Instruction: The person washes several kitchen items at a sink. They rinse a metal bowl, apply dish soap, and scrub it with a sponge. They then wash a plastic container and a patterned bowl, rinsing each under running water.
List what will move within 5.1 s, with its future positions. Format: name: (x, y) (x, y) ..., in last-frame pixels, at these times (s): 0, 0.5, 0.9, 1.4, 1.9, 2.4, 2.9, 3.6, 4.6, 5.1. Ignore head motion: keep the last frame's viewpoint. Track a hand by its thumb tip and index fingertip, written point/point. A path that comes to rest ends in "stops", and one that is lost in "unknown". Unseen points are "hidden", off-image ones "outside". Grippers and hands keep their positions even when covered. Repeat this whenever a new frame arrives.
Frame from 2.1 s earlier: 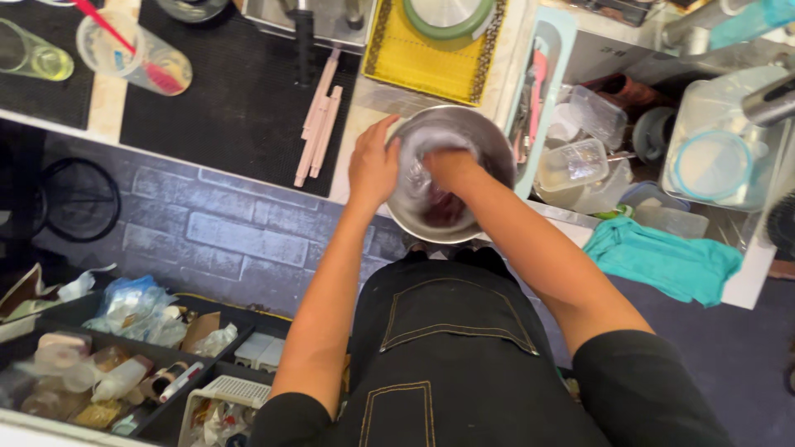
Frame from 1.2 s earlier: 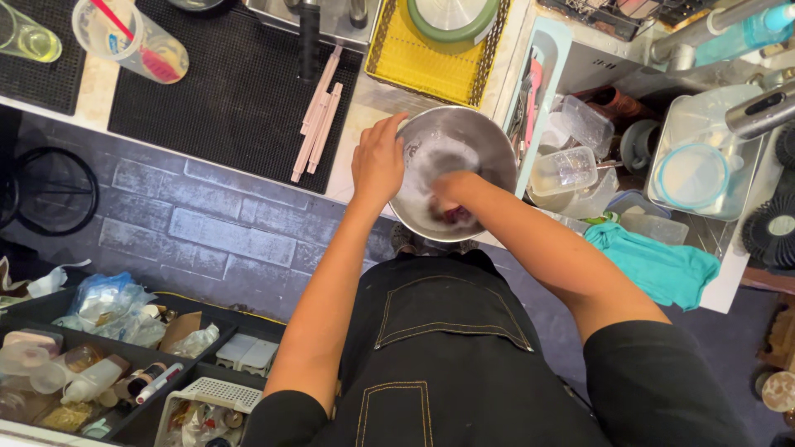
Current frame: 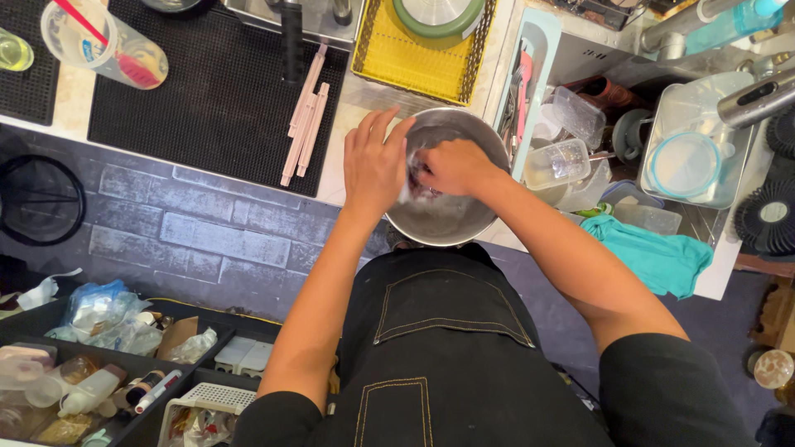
large stainless steel pot: (445, 176) (444, 177) (442, 176) (443, 176) (445, 177) (448, 176) (447, 177) (424, 157) (373, 147) (373, 147)
maroon mesh scrubber: (422, 181) (426, 205) (411, 184) (412, 186) (420, 206) (419, 210) (417, 209) (421, 171) (609, 171) (589, 201)
clear rectangular plastic container: (556, 164) (556, 164) (556, 164) (556, 164) (556, 164) (556, 164) (556, 164) (556, 164) (527, 171) (517, 174)
left hand: (400, 145)/(406, 119) (399, 149)/(407, 125) (400, 151)/(408, 127) (404, 154)/(408, 126) (403, 152)/(410, 124) (404, 150)/(411, 123) (407, 146)/(417, 124) (415, 140)/(415, 113) (640, 157)/(623, 144) (513, 152)/(518, 145)
right hand: (425, 184)/(427, 177) (441, 217)/(452, 207) (418, 184)/(413, 154) (422, 210)/(400, 177) (437, 214)/(403, 197) (418, 208)/(424, 211) (434, 221)/(418, 209) (421, 171)/(425, 180) (631, 154)/(602, 137) (607, 185)/(590, 176)

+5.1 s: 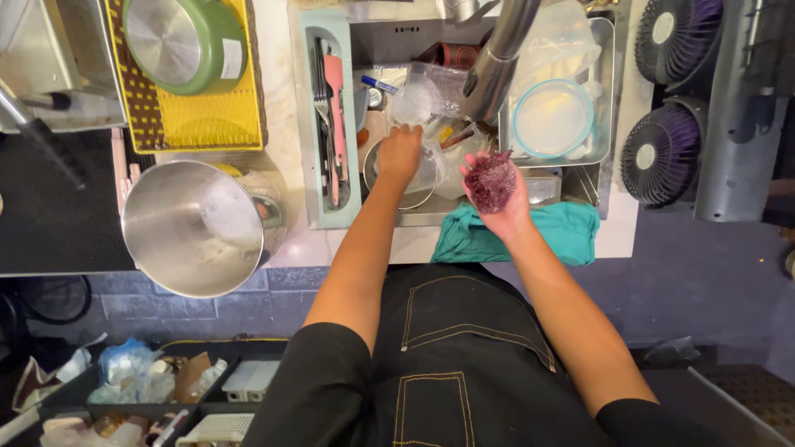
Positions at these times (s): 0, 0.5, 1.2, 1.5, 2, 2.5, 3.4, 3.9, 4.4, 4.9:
maroon mesh scrubber: (489, 181) (483, 182) (480, 161) (479, 169) (438, 154) (430, 196) (427, 193) (421, 197) (421, 181) (416, 209)
clear rectangular plastic container: (424, 165) (437, 157) (433, 166) (446, 168) (435, 169) (433, 171) (437, 164) (428, 161) (430, 164) (428, 168)
left hand: (412, 143)/(415, 134) (412, 150)/(412, 149) (444, 190)/(404, 132) (455, 214)/(432, 132) (402, 149)/(432, 141) (405, 153)/(445, 160) (392, 146)/(434, 133) (393, 140)/(442, 153) (386, 155)/(427, 149) (375, 155)/(428, 126)
right hand: (506, 158)/(483, 154) (494, 160)/(476, 158) (496, 137)/(477, 132) (479, 146)/(457, 146) (435, 160)/(435, 136) (427, 199)/(414, 186) (423, 210)/(426, 202) (431, 204)/(413, 181) (429, 211)/(418, 182) (407, 209)/(400, 185)

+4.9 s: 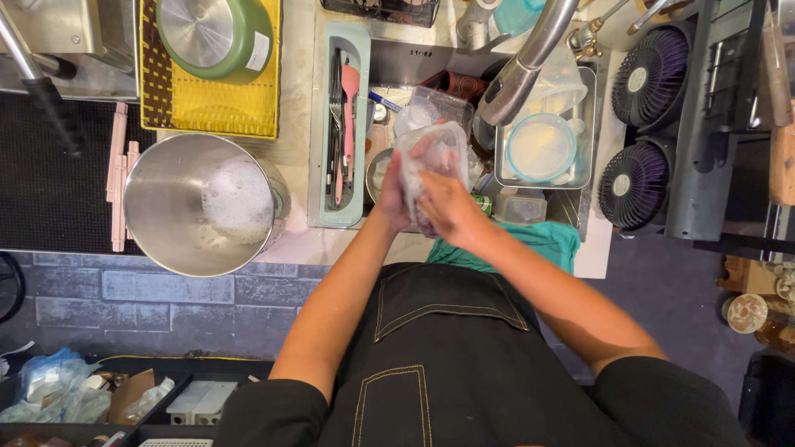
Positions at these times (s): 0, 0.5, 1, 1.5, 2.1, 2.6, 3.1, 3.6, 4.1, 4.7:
maroon mesh scrubber: (426, 202) (440, 186) (440, 167) (428, 166) (442, 164) (441, 209) (432, 158) (428, 152) (452, 157) (454, 205)
clear rectangular plastic container: (435, 170) (435, 159) (444, 157) (438, 150) (428, 150) (444, 164) (440, 165) (427, 163) (445, 176) (450, 171)
left hand: (391, 151)/(439, 132) (396, 140)/(442, 142) (399, 137)/(447, 137) (408, 131)/(442, 132) (428, 176)/(405, 126) (421, 157)/(451, 163) (431, 176)/(420, 136) (397, 155)/(432, 149) (418, 173)/(442, 155) (430, 168)/(445, 155)
right hand: (418, 202)/(414, 179) (438, 198)/(420, 179) (443, 188)/(442, 172) (413, 188)/(421, 176) (440, 154)/(431, 158) (432, 218)/(434, 193) (443, 145)/(435, 140) (441, 194)/(435, 164) (458, 184)/(458, 166) (455, 215)/(457, 196)

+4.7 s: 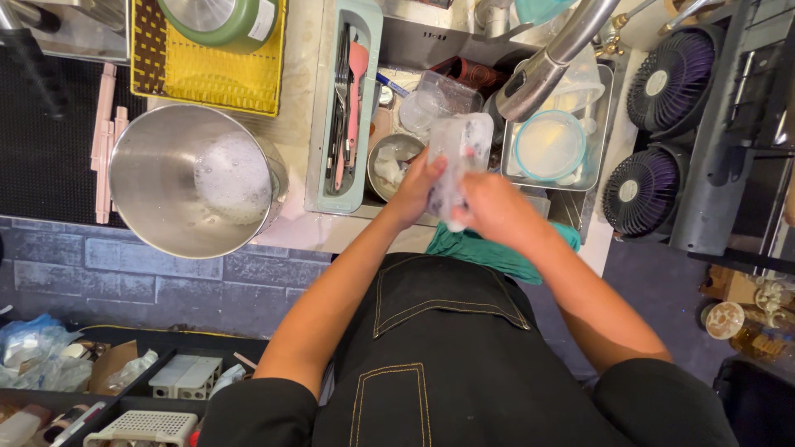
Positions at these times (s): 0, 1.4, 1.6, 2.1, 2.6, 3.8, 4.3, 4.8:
maroon mesh scrubber: (461, 199) (452, 149) (457, 166) (448, 167) (467, 126) (453, 187) (470, 178) (498, 181)
clear rectangular plastic container: (460, 164) (441, 169) (457, 164) (455, 144) (467, 145) (430, 139) (446, 169) (429, 84)
left hand: (440, 159)/(455, 146) (441, 178)/(446, 162) (453, 185)/(460, 171) (432, 123)/(433, 124) (455, 163)/(456, 144) (379, 110)/(407, 114) (415, 137)/(426, 154) (424, 108)/(413, 88)
right hand: (461, 209)/(465, 190) (457, 133)/(441, 129) (443, 170)/(441, 156) (466, 143)/(441, 127) (474, 104)/(463, 90) (468, 130)/(421, 121) (472, 133)/(446, 136) (511, 155)/(496, 156)

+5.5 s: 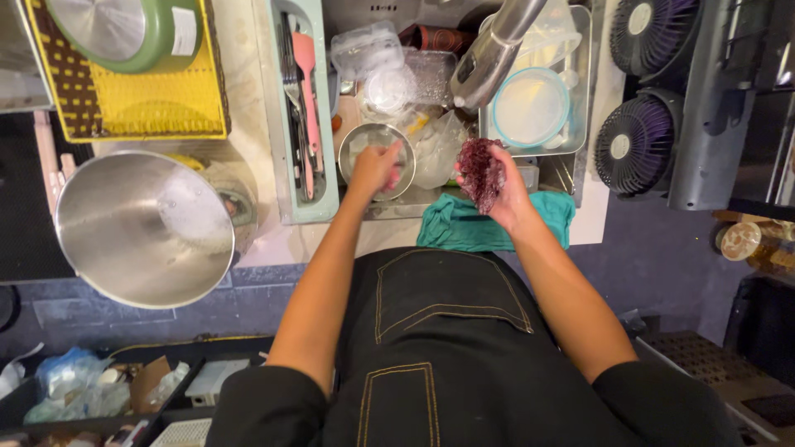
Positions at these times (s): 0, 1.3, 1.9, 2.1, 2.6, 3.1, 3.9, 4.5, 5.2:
maroon mesh scrubber: (479, 173) (481, 131) (471, 124) (459, 129) (421, 151) (426, 183) (522, 178) (539, 141) (546, 145)
long-handled dark spoon: hidden (446, 167) (421, 144) (439, 159) (424, 143) (347, 139) (491, 185) (493, 189) (508, 174)
left hand: (398, 146)/(396, 168) (413, 196)/(410, 205) (401, 191)/(400, 182) (418, 199)/(422, 168) (411, 141)/(418, 129) (363, 142)/(375, 155) (482, 199)/(473, 209) (476, 198)/(463, 216) (484, 195)/(471, 197)
right hand: (495, 146)/(470, 147) (501, 95)/(484, 95) (501, 95)/(474, 105) (464, 109)/(459, 110) (400, 156)/(398, 138) (421, 172)/(409, 168) (533, 160)/(519, 146) (509, 136)/(514, 120) (582, 111)/(550, 111)

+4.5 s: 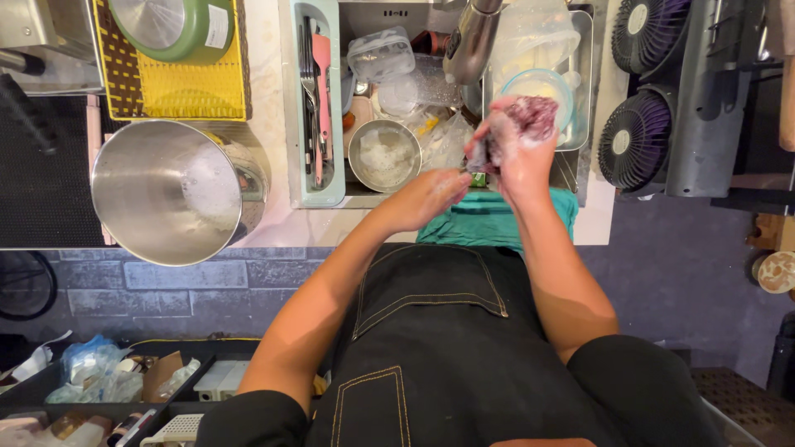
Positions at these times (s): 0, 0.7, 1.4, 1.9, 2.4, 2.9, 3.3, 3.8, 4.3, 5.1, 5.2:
maroon mesh scrubber: (524, 123) (529, 124) (517, 114) (527, 109) (495, 124) (488, 143) (504, 150) (503, 155) (511, 146) (195, 171) (210, 169)
long-handled dark spoon: (476, 161) (491, 148) (463, 143) (461, 151) (432, 154) (370, 81) (368, 78) (379, 78) stops
small stainless steel bowl: (385, 154) (385, 154) (385, 154) (385, 154) (385, 154) (385, 154) (385, 154) (390, 146) (442, 102) (419, 164) (412, 177)
left hand: (465, 178)/(455, 198) (474, 177)/(463, 181) (417, 175)/(435, 143) (431, 192)/(440, 160) (417, 189)/(433, 160) (368, 120)/(371, 101) (361, 132)/(354, 125) (401, 125)/(403, 119) (445, 121)/(469, 99) (428, 185)/(430, 170) (426, 185)/(432, 172)
right hand: (495, 117)/(502, 105) (561, 91)/(531, 91) (520, 80)/(510, 80) (523, 84)/(519, 90) (501, 94)/(500, 100) (493, 126)/(481, 127) (500, 142)/(496, 132) (502, 145)/(498, 132) (527, 137)/(513, 127) (197, 175)/(199, 167) (219, 182)/(205, 168)

